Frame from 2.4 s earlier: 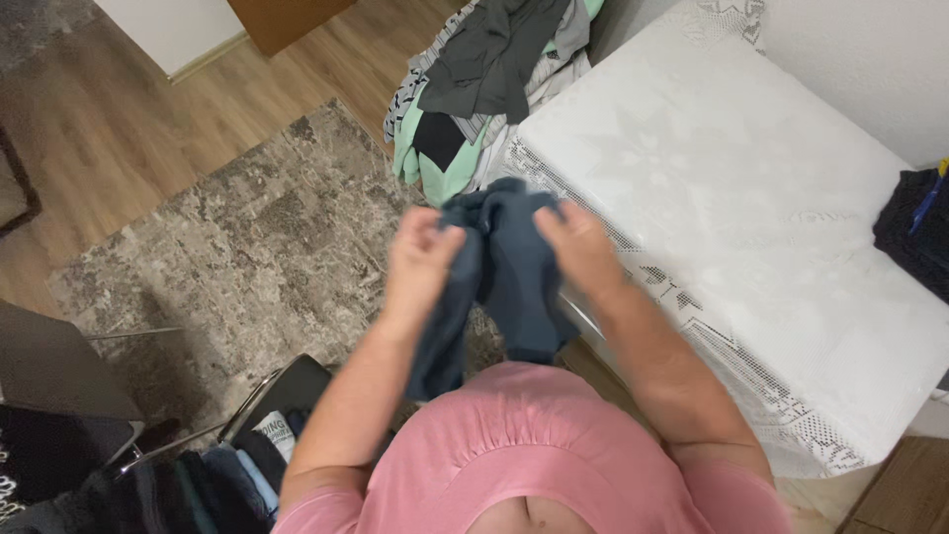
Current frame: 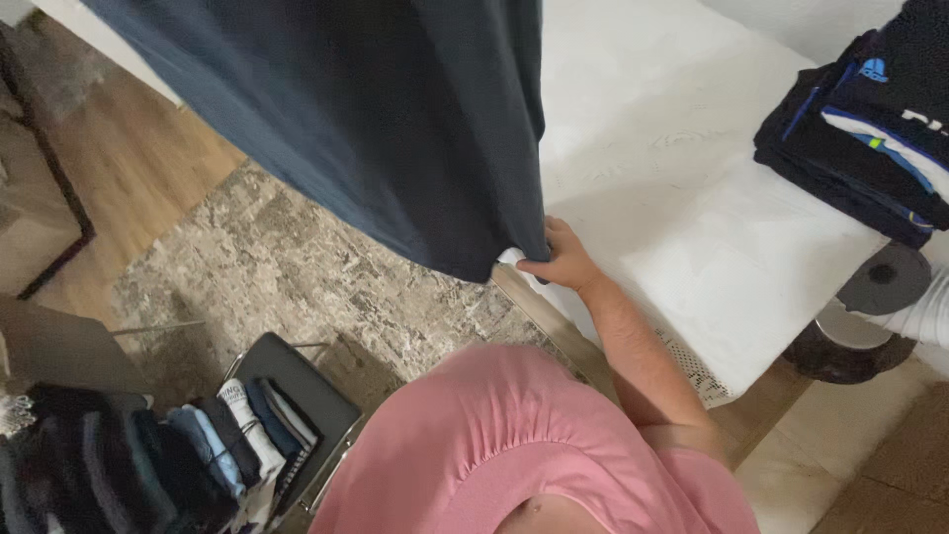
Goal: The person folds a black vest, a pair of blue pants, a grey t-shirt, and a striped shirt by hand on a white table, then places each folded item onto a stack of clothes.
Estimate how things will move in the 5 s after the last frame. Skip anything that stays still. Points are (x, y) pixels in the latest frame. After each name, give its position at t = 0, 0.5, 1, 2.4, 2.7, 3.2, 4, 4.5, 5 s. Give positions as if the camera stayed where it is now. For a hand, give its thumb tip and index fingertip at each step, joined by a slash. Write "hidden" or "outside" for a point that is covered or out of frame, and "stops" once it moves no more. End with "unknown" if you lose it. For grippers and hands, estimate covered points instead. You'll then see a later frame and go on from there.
blue pants: (378, 96) (332, 61) (427, 128) (581, 152) (579, 140) (509, 95) (511, 75) (549, 100) (548, 125)
right hand: (516, 264)/(523, 233) (562, 218)/(572, 197) (666, 272)/(651, 271) (811, 292)/(796, 297) (819, 263)/(813, 255) (456, 120)/(475, 105) (471, 86)/(483, 97) (563, 159)/(581, 161) (568, 172)/(581, 143)

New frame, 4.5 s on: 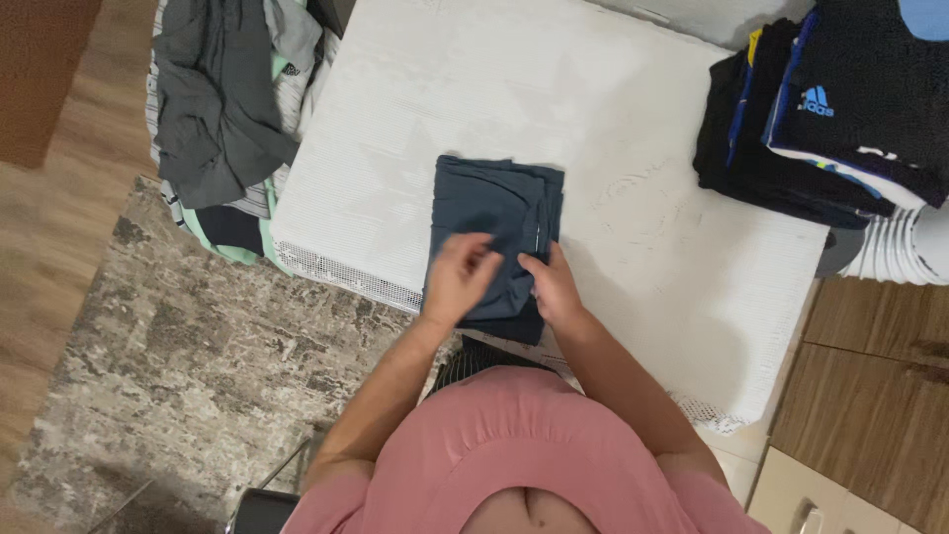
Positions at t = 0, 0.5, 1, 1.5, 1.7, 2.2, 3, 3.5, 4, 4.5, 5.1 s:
blue pants: (497, 230) (496, 246) (540, 225) (703, 274) (714, 265) (761, 287) (914, 60) (914, 61) (854, 65) stops
left hand: (499, 258)/(491, 237) (457, 251)/(432, 247) (550, 269)/(549, 218) (624, 323)/(599, 339) (601, 289)/(595, 254) (671, 213)/(639, 204) (827, 9)/(793, 14) (772, 6)/(765, 14) (664, 211)/(660, 205) (504, 339)/(502, 340) (308, 256)/(310, 259)
right hand: (517, 252)/(531, 236) (532, 272)/(536, 240) (604, 255)/(564, 238) (744, 256)/(669, 225) (775, 249)/(699, 212) outside/(897, 257) outside (937, 93)/outside (892, 153)/outside (581, 280)/(580, 256) (403, 224)/(400, 193)

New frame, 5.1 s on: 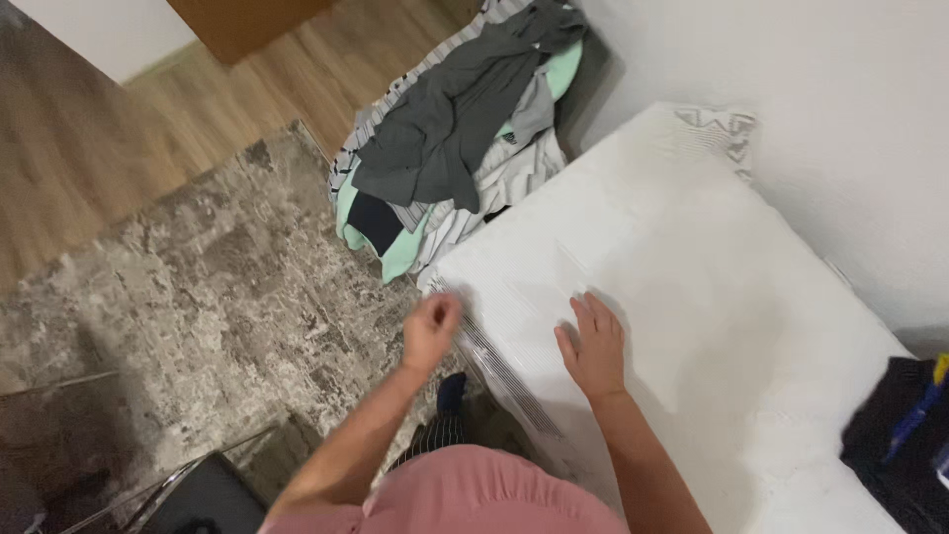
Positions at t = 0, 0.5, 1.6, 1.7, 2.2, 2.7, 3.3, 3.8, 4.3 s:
grey long-sleeved t-shirt: (445, 119) (445, 119) (409, 247) (395, 291) (425, 502) (495, 527) outside (524, 515) outside
left hand: (461, 304)/(458, 306) (449, 138)/(446, 144) (378, 286)/(384, 270) (342, 329)/(345, 311) outside/(410, 533) outside outside outside outside
right hand: (557, 328)/(572, 302) (551, 311)/(565, 285) (435, 292)/(454, 227) (432, 294)/(417, 262) (428, 517)/(411, 516) outside outside outside outside

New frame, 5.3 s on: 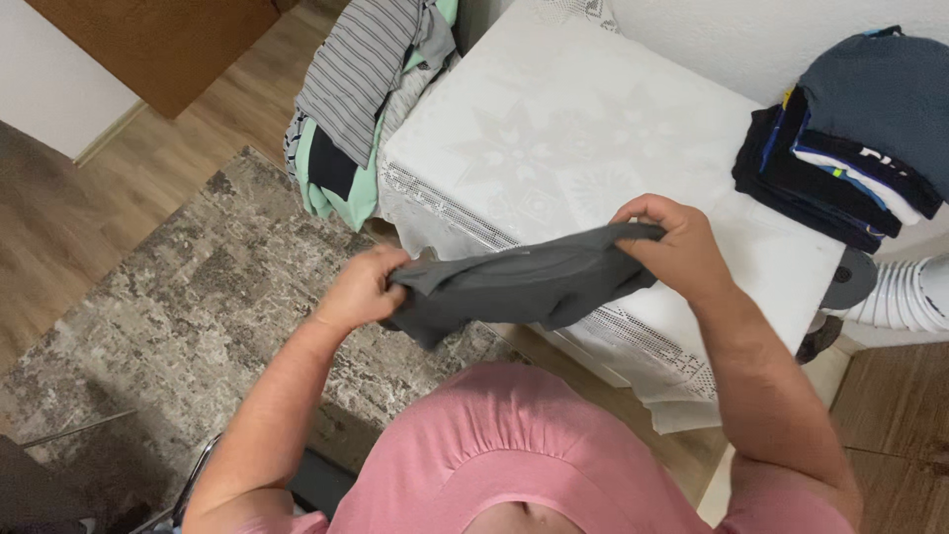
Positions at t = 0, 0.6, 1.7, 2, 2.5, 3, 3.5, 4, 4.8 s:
grey long-sleeved t-shirt: (519, 285) (524, 274) (621, 153) outside outside (589, 138) (578, 168) (586, 160) (590, 142)
left hand: (406, 288)/(412, 273) (322, 214)/(336, 186) outside unknown
right hand: (612, 236)/(612, 220) (737, 234)/(725, 215) outside outside outside (740, 260)/(738, 258) (708, 315)/(703, 311) (492, 285)/(493, 232) (505, 172)/(534, 137)

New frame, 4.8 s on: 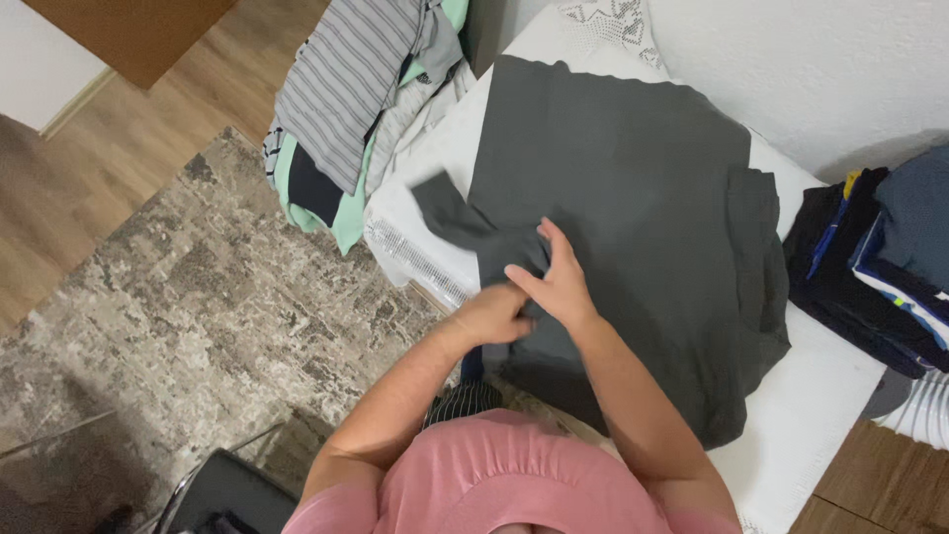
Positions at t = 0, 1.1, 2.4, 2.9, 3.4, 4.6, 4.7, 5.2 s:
grey long-sleeved t-shirt: (615, 237) (620, 231) (661, 262) (661, 279) (660, 270) (646, 237) (643, 242) (649, 261)
left hand: (528, 326)/(532, 305) (489, 123)/(481, 124) (545, 395)/(547, 380) (513, 422)/(524, 411) (510, 433)/(516, 415) (507, 408)/(512, 406) (510, 406)/(509, 403) (508, 406)/(496, 405)
right hand: (510, 269)/(548, 222) (652, 342)/(656, 336) (840, 323)/(784, 291) (877, 313)/(858, 286) (811, 254)/(801, 235) (604, 239)/(621, 222) (615, 287)/(630, 278) (613, 299)/(613, 305)

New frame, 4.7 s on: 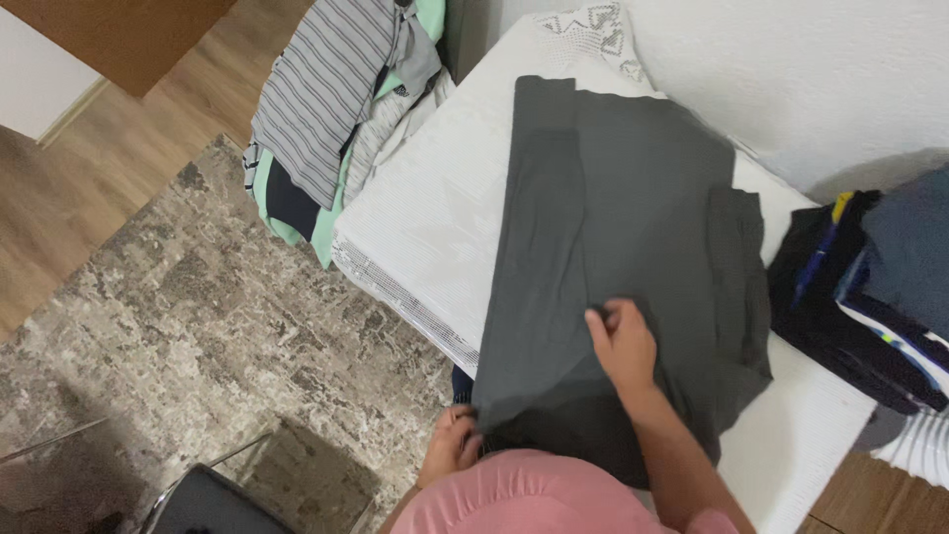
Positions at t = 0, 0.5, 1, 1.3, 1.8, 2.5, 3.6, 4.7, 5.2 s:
grey long-sleeved t-shirt: (615, 267) (623, 285) (626, 288) (635, 287) (629, 283) (638, 277) (614, 249) (642, 313) (603, 275)
left hand: (479, 433)/(479, 430) (479, 431)/(466, 430) (478, 431)/(474, 420) (570, 368)/(568, 362) (700, 191)/(704, 190) (694, 166)/(724, 160) (696, 308)/(698, 269) (484, 405)/(495, 412) (564, 188)/(562, 146)
right hand: (587, 313)/(605, 302) (586, 325)/(588, 329) (637, 367)/(647, 360) (730, 395)/(768, 398) (743, 411)/(749, 394) (746, 373)/(749, 368) (599, 411)/(610, 363) (657, 485)/(661, 466) (656, 486)/(654, 465)

